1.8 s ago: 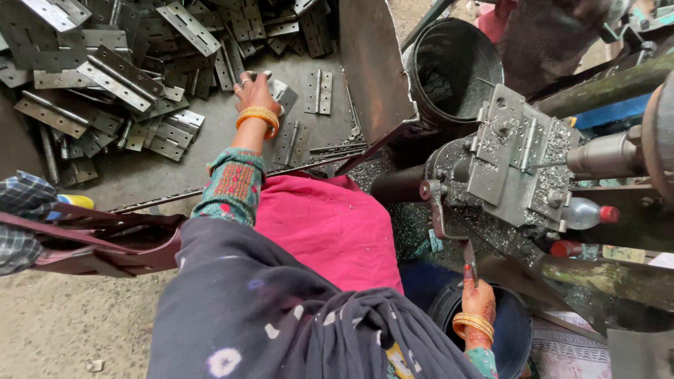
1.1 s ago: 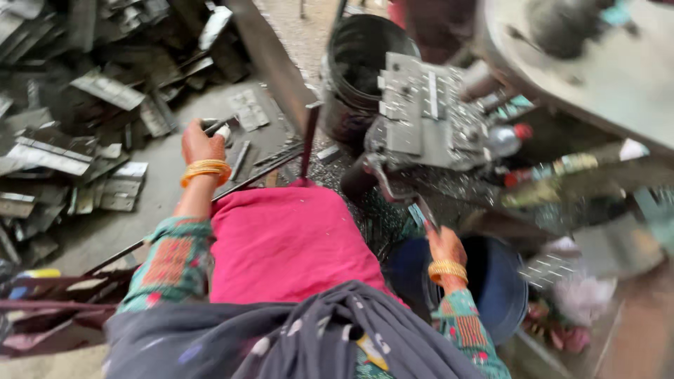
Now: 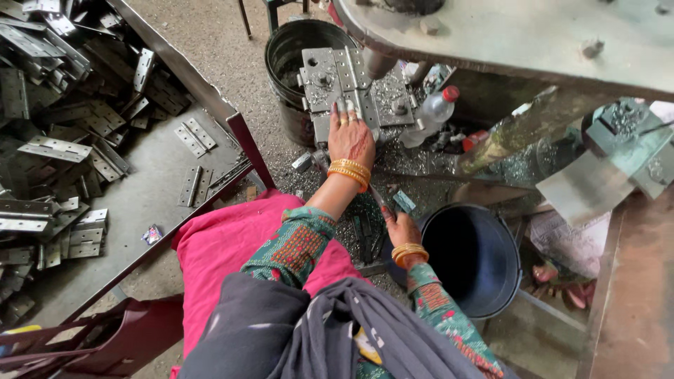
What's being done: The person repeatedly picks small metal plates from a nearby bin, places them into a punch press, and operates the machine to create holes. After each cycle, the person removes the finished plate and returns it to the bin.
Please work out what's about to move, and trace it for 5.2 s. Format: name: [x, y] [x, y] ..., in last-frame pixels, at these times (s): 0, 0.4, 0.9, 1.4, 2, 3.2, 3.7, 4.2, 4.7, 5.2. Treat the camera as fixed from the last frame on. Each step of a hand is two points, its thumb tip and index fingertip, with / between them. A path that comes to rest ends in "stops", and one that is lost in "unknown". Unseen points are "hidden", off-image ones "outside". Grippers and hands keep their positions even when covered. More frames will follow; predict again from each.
steel hinge plate: [357, 105] [361, 95] [365, 91] [363, 71] [370, 101] [362, 92] [368, 87] [360, 74] stops
steel hinge plate: [195, 186] [195, 186] [195, 186] [195, 186] [195, 186] [195, 186] [195, 186] [195, 186] [196, 187] [196, 171]
metal lever handle: [379, 200] [381, 199] [382, 201] [383, 195] [397, 188] [382, 194] stops
left hand: [362, 128]/[353, 114] [367, 120]/[355, 101] [361, 113]/[360, 100] [361, 100]/[358, 86] [379, 116]/[375, 117] [366, 111]/[359, 99] [364, 111]/[359, 94] [363, 102]/[357, 92] [195, 200]/[174, 188] [189, 186]/[183, 177]
right hand: [385, 205]/[394, 222] [388, 204]/[397, 223] [386, 203]/[394, 212] [386, 206]/[395, 224] [413, 173]/[417, 176] [388, 199]/[397, 217] [385, 205]/[395, 217] [384, 211]/[395, 223] stops

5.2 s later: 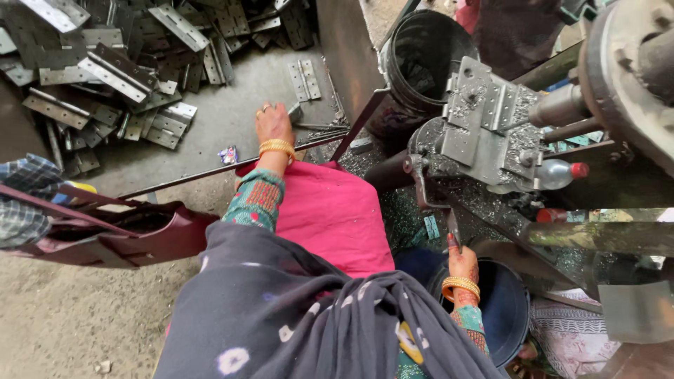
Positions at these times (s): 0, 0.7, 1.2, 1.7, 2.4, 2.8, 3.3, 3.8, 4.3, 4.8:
steel hinge plate: [499, 107] [499, 107] [499, 107] [511, 92] hidden hidden hidden hidden hidden hidden
steel hinge plate: [292, 115] [495, 142] [488, 137] [496, 132] [495, 125] [501, 122] [507, 107] [531, 147] [493, 143] [499, 147]
metal lever handle: [453, 225] [463, 225] [454, 230] [454, 232] [461, 226] [460, 228] [460, 228] [484, 228] [482, 227] [457, 231]
left hand: [280, 126]/[279, 115] [492, 164]/[488, 155] [487, 164]/[480, 158] [488, 157]/[485, 149] [480, 147]/[480, 129] [488, 148]/[490, 136] [499, 131]/[494, 121] [518, 158]/[516, 158] [492, 176]/[480, 171] [496, 171]/[491, 153]
right hand: [450, 235]/[452, 254] [464, 241]/[464, 251] [454, 238]/[454, 254] [453, 240]/[454, 254] [464, 239]/[463, 250] [463, 243]/[463, 255] [459, 241]/[465, 254] [484, 232]/[487, 245] [483, 233]/[488, 245] [453, 243]/[450, 262]

